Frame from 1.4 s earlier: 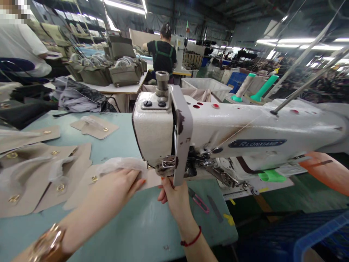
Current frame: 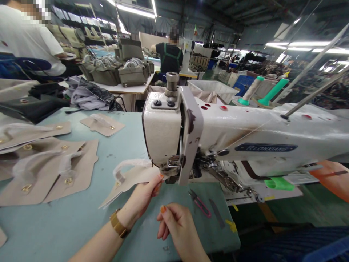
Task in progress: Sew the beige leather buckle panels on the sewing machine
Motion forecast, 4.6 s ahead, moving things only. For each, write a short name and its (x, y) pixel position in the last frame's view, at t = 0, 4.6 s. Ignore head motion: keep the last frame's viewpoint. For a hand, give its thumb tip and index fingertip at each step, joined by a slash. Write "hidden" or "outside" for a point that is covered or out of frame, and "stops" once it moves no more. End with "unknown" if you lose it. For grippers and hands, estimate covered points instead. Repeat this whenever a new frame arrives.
beige leather panel with wrapped handle and gold buckles: (133, 180) (157, 225)
right hand: (162, 205)/(157, 221) (168, 206)/(169, 220)

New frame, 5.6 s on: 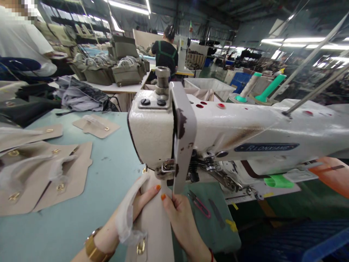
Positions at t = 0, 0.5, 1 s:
beige leather panel with wrapped handle and gold buckles: (151, 216) (149, 204) (145, 196)
left hand: (159, 182)/(159, 176) (160, 174)/(160, 163) (155, 177)/(157, 166)
right hand: (164, 195)/(166, 211) (163, 186)/(163, 199) (165, 182)/(167, 197)

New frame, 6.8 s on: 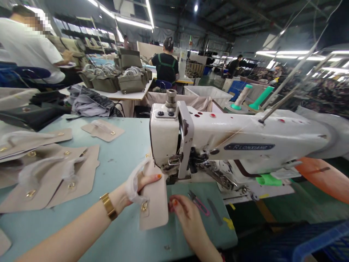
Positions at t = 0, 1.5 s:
right hand: (176, 200)/(171, 203) (165, 184)/(164, 195)

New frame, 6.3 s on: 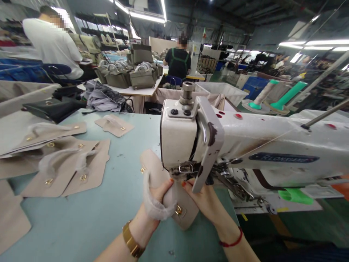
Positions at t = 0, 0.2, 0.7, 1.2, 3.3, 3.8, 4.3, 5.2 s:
beige leather panel with wrapped handle and gold buckles: (165, 190) (164, 186) (161, 182) (156, 182) (148, 178) (150, 175) (137, 189) (136, 184)
right hand: (184, 183)/(186, 195) (182, 183)/(180, 193) (175, 185)/(174, 195) (173, 191)/(166, 209) (178, 189)/(174, 201) (167, 181)/(167, 197) (171, 182)/(169, 198) (175, 194)/(169, 211)

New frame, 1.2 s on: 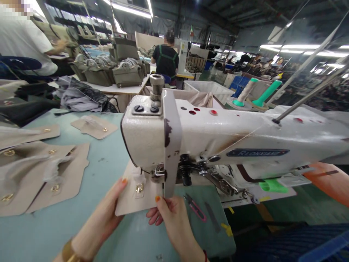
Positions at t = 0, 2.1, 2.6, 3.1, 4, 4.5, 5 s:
beige leather panel with wrapped handle and gold buckles: (139, 185) (130, 181) (133, 179) (117, 195) (116, 189) (119, 187) (127, 175)
left hand: (134, 181)/(137, 178) (155, 183)/(159, 200) (135, 196)/(142, 176) (146, 199)/(151, 180) unknown
right hand: (157, 193)/(151, 213) (163, 190)/(160, 204) (152, 183)/(151, 200) (156, 184)/(154, 201) (160, 196)/(154, 214) (160, 184)/(153, 200) (158, 181)/(150, 192)

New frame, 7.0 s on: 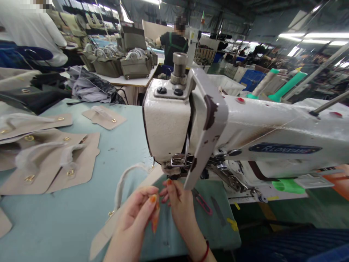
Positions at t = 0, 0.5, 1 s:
beige leather panel with wrapped handle and gold buckles: (127, 206) (134, 202) (151, 215)
right hand: (168, 180)/(162, 193) (158, 174)/(153, 193) (162, 179)/(165, 193)

